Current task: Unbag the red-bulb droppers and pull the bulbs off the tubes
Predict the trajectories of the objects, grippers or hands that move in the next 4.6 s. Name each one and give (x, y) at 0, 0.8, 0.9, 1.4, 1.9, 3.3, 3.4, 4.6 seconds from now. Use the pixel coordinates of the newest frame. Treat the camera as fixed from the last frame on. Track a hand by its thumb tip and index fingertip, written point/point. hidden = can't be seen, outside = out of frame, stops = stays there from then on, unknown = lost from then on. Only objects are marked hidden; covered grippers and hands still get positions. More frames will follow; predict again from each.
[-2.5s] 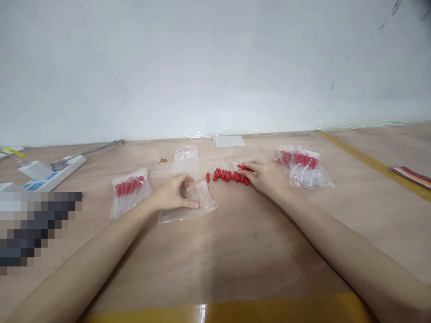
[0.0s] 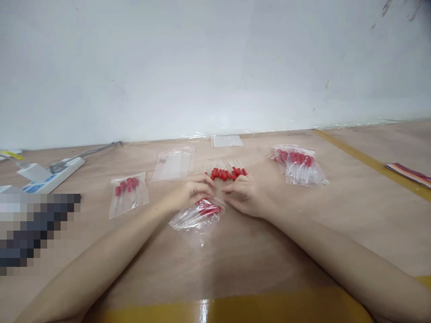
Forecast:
clear zip bag: (197, 216) (201, 228) (201, 227) (195, 220) (198, 213) (199, 207) (199, 207) (192, 214)
red-bulb droppers: hidden hidden hidden hidden (201, 204) (215, 196) (221, 188) (203, 174)
left hand: (211, 194)/(215, 198) (213, 205)/(217, 211) (212, 204)/(215, 211) (207, 203)/(213, 205) (200, 225)/(197, 192) (199, 222)/(200, 196) (199, 223)/(199, 196) (189, 231)/(193, 195)
right hand: (227, 198)/(223, 193) (223, 207)/(223, 212) (224, 208)/(223, 211) (222, 206)/(216, 213) (209, 216)/(205, 204) (218, 193)/(219, 191) (228, 183)/(228, 181) (201, 175)/(204, 169)

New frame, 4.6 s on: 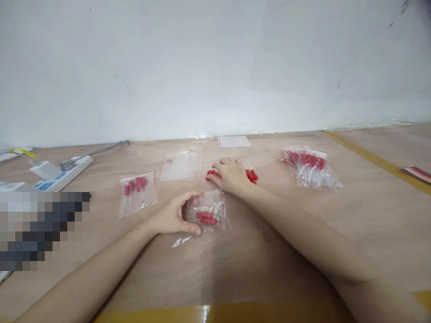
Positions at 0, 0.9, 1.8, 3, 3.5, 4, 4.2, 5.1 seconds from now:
clear zip bag: (204, 214) (208, 211) (208, 209) (215, 202) (212, 205) (216, 209) (208, 211) (177, 168)
clear zip bag: (138, 195) (138, 195) (138, 195) (138, 195) (138, 195) (138, 195) (138, 195) (130, 217)
red-bulb droppers: (204, 218) (211, 211) (215, 207) (256, 175) (227, 157) (227, 170) stops
left hand: (199, 232)/(202, 195) (210, 220)/(203, 208) (208, 220)/(202, 203) (209, 218)/(214, 209) (224, 243)/(233, 204) (213, 206)/(217, 194) (204, 209)/(198, 196) unknown
right hand: (210, 175)/(213, 169) (219, 220)/(209, 211) (223, 205)/(223, 203) (266, 169)/(265, 167) (224, 158)/(219, 154) (227, 172)/(225, 171) (251, 184)/(245, 183) (259, 187)/(254, 185)

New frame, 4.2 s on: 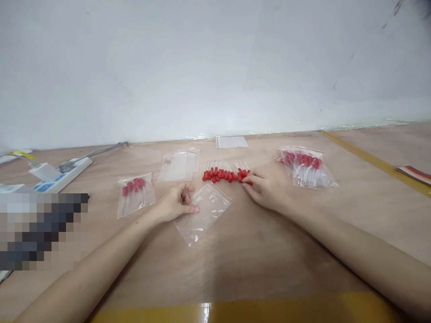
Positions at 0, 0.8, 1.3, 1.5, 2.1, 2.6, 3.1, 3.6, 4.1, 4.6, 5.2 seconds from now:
clear zip bag: (203, 212) (173, 169) stops
clear zip bag: (136, 196) (128, 219) (123, 232) (176, 232) (209, 230) (209, 235) (208, 236) (210, 236) (208, 237) (204, 243) (199, 227)
right hand: (246, 184)/(241, 183) (254, 187)/(250, 186) (249, 193)/(243, 193) (238, 203)/(234, 202) (219, 201)/(220, 204) (221, 199)/(223, 202) (222, 207)/(226, 203) (222, 204)/(223, 204) (228, 202)/(220, 205) (226, 208)/(220, 212) (233, 215)/(227, 220)

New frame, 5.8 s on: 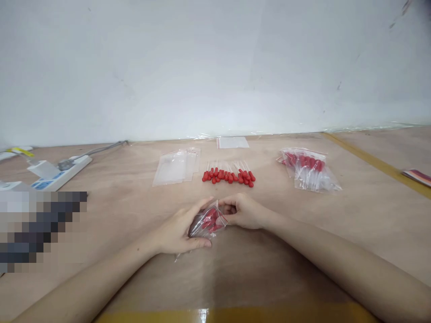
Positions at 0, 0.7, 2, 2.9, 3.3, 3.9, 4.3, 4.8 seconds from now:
clear zip bag: (203, 224) (204, 207) (196, 198) (207, 210) (207, 212) (209, 214) (210, 209) (204, 204)
red-bulb dropper: hidden (219, 197) (253, 172) stops
red-bulb droppers: hidden hidden hidden hidden hidden (214, 210) (223, 196) (257, 151)
red-bulb dropper: hidden hidden hidden hidden hidden hidden (212, 211) (204, 205)
left hand: (210, 246)/(213, 198) (203, 221)/(204, 191) (195, 207)/(195, 188) (203, 207)/(210, 194) (204, 210)/(210, 194) (204, 213)/(212, 195) (206, 220)/(209, 191) (202, 218)/(204, 191)
right hand: (218, 225)/(212, 215) (226, 197)/(223, 195) (263, 166)/(262, 164) (219, 208)/(209, 198) (213, 221)/(212, 207) (213, 220)/(213, 216) (223, 202)/(224, 202) (256, 156)/(255, 153)

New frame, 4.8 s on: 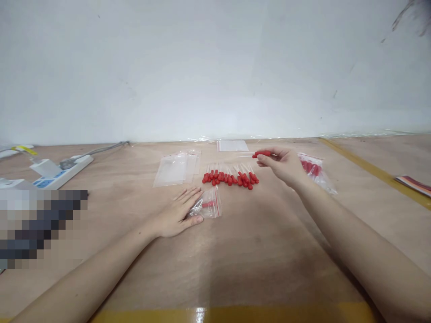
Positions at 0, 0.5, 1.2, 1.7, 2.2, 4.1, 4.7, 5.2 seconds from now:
clear zip bag: (204, 205) (204, 205) (204, 205) (205, 204) hidden (167, 164) (170, 170) (170, 170)
clear zip bag: (315, 173) (315, 173) (315, 173) (315, 173) (315, 173) (316, 157) (209, 229) (206, 235)
red-bulb droppers: (256, 154) (232, 171) (234, 175) hidden hidden hidden hidden hidden
red-bulb dropper: (204, 205) (204, 205) (205, 206) (242, 174) (253, 167) hidden hidden hidden
right hand: (255, 159)/(254, 156) (231, 173)/(230, 174) (214, 206)/(212, 205) (244, 176)/(245, 174) (249, 174)/(252, 170) (306, 139)/(322, 133) (217, 195)/(222, 197) (217, 203)/(218, 199)

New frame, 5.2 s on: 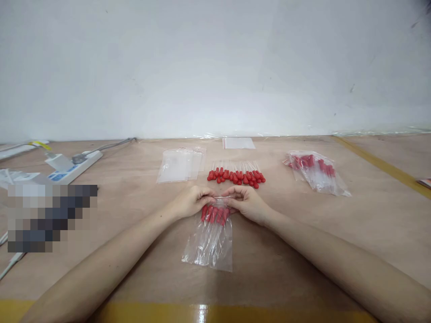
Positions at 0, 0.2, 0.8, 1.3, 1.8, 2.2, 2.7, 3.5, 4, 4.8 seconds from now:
clear zip bag: (211, 233) (210, 234) (204, 234) (199, 239) (200, 242) (197, 230) (222, 212) (227, 206) stops
red-bulb droppers: hidden hidden hidden hidden hidden hidden (218, 211) (220, 208) (219, 209) (163, 176)
left hand: (216, 199)/(219, 200) (214, 198)/(221, 196) (215, 201)/(219, 203) (215, 207)/(220, 212) (215, 211)/(217, 219) (210, 197)/(208, 200) (206, 194)/(205, 197) (214, 215)/(220, 203) (213, 212)/(221, 206) (159, 178)/(163, 171)
right hand: (221, 201)/(222, 197) (220, 203)/(220, 199) (223, 202)/(224, 204) (225, 209)/(219, 213) (223, 213)/(222, 216) (232, 197)/(224, 189) (240, 230)/(235, 210) (244, 213)/(238, 203) (247, 211)/(238, 202) (248, 211)/(237, 202)

